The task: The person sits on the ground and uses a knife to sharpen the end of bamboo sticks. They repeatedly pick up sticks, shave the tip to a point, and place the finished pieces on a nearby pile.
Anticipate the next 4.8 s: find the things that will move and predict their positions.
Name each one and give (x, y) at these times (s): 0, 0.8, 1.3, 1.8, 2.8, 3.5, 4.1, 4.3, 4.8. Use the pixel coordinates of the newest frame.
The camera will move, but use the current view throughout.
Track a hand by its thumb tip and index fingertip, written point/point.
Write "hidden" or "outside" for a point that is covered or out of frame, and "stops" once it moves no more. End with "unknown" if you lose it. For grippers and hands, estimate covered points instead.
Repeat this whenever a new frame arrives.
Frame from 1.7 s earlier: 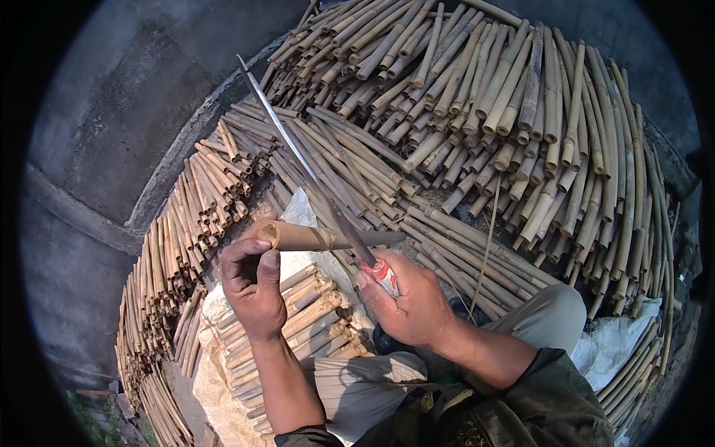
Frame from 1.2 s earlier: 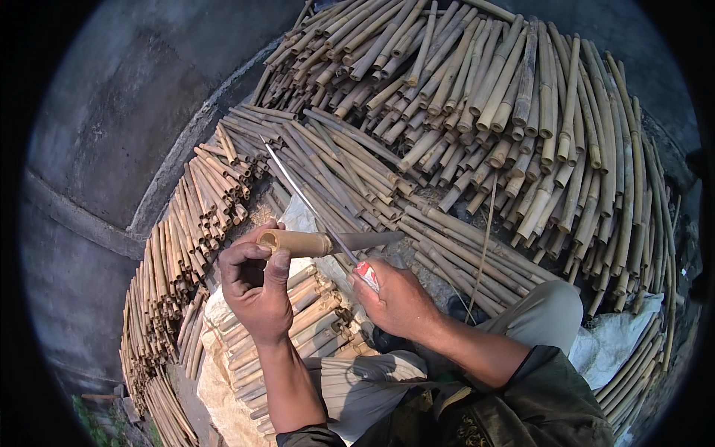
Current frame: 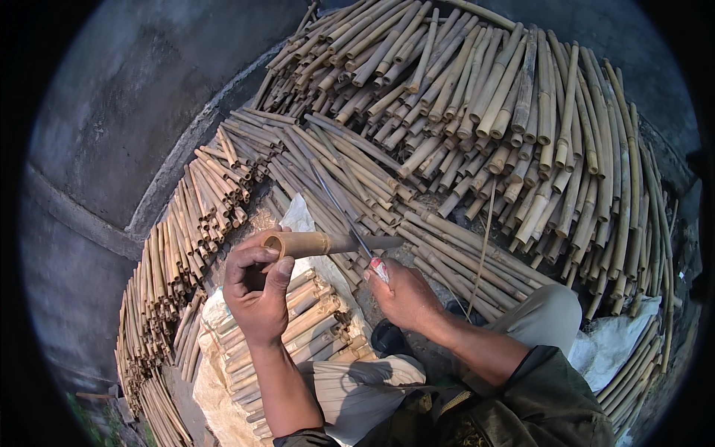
long knife with red and white handle: (346, 221) (342, 216) (318, 206) (410, 244) (414, 264) stops
bamboo stick with shaved end: (333, 242) (336, 244) (337, 242) (319, 252) (287, 317) (268, 334) hidden hidden hidden
grey-brown bamboo stick: hidden hidden hidden hidden hidden hidden (378, 41) (378, 41) (391, 32)
left hand: (290, 265)/(270, 256) (277, 267)/(269, 260) (274, 264)/(268, 260) (319, 261)/(294, 235) (433, 334)/(406, 293) (381, 315)/(373, 284) (327, 270)/(327, 252) (332, 256)/(336, 243) (336, 234)/(340, 222)
right hand: (362, 280)/(369, 275) (367, 277)/(371, 270) (369, 282)/(376, 276) (400, 269)/(412, 267) (354, 318)/(340, 302) (321, 321)/(315, 307) (385, 118)/(396, 107) (372, 106)/(369, 88) (373, 80)/(369, 72)

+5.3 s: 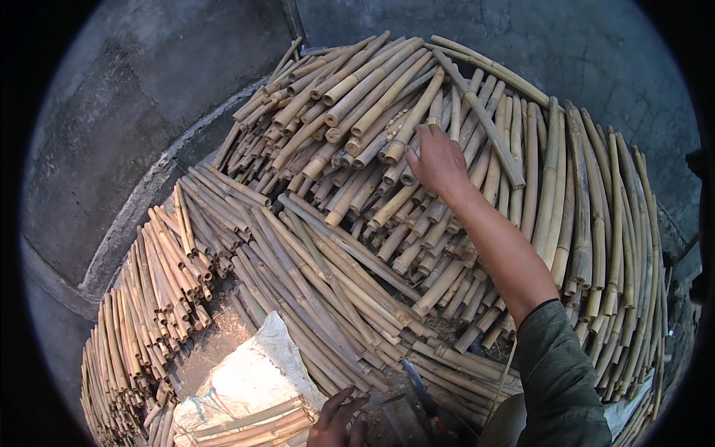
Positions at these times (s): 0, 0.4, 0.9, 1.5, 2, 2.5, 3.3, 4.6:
pale grey bamboo stick: (397, 110) (376, 90) (442, 98) stops
long tan bamboo stick: hidden hidden (397, 99) (432, 82) (462, 131) (480, 190) (577, 225) (563, 205)
left hand: (363, 419)/(364, 401) (345, 424)/(349, 405) (340, 423)/(343, 405) (341, 435)/(341, 419) outside/(374, 431) outside (368, 437)/(369, 413) outside
right hand: (414, 154)/(422, 136) (339, 158)/(327, 137) (368, 156)/(362, 141) (440, 139)/(439, 124) (493, 198)/(497, 203) (529, 275)/(524, 273) (582, 311)/(581, 291) unknown

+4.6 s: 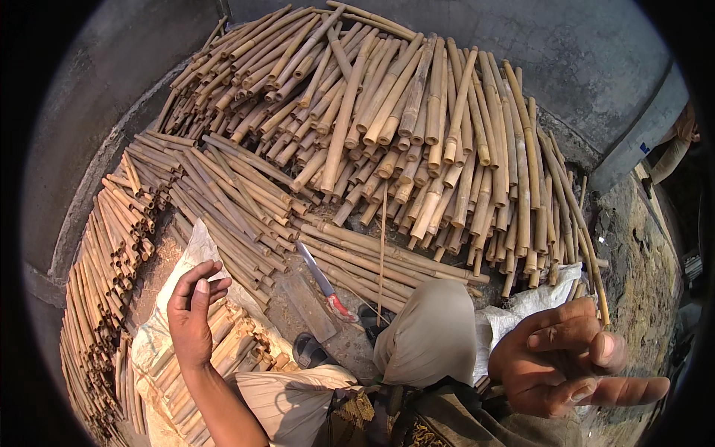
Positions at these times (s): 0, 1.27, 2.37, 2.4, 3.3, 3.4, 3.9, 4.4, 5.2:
brown bamboo stick: hidden hidden hidden hidden (460, 86) (463, 95) (472, 88) (489, 109) hidden
left hand: (203, 280)/(211, 266) (213, 289)/(218, 277) (204, 296)/(205, 287) (203, 296)/(205, 288) (226, 308)/(225, 293) (223, 308)/(223, 292) (217, 312)/(218, 292) (223, 301)/(226, 282) (257, 328)/(257, 308)
right hand: (541, 368)/(626, 332) (395, 127)/(424, 107) (415, 237)/(424, 196) (415, 230)/(423, 193) (455, 116)/(458, 107) (473, 140)/(479, 137) (501, 124)/(498, 132) (477, 160)/(482, 157) (317, 124)/(328, 104)

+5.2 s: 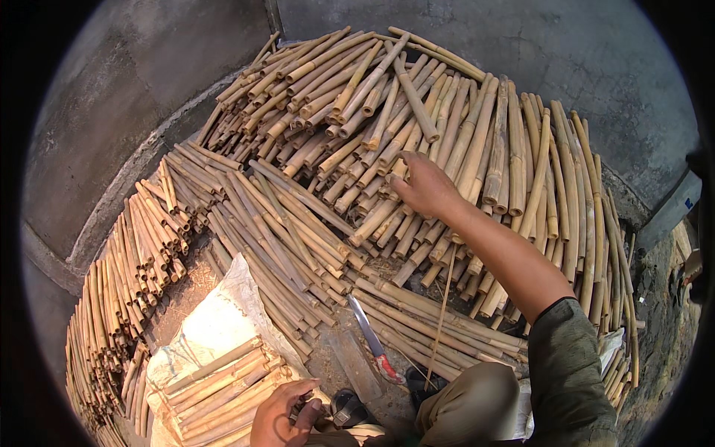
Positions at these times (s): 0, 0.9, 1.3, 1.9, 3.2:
thick yellowish bamboo stick: (330, 57) (312, 60) (322, 55) (352, 74) (391, 188)
left hand: (313, 410)/(314, 387) (269, 372)/(264, 359) (267, 373)/(261, 359) (265, 381)/(258, 366) (326, 366)/(295, 317)
right hand: (395, 179)/(406, 155) (297, 104)/(289, 83) (306, 104)/(300, 91) (352, 127)/(350, 116) (404, 263)/(398, 266)

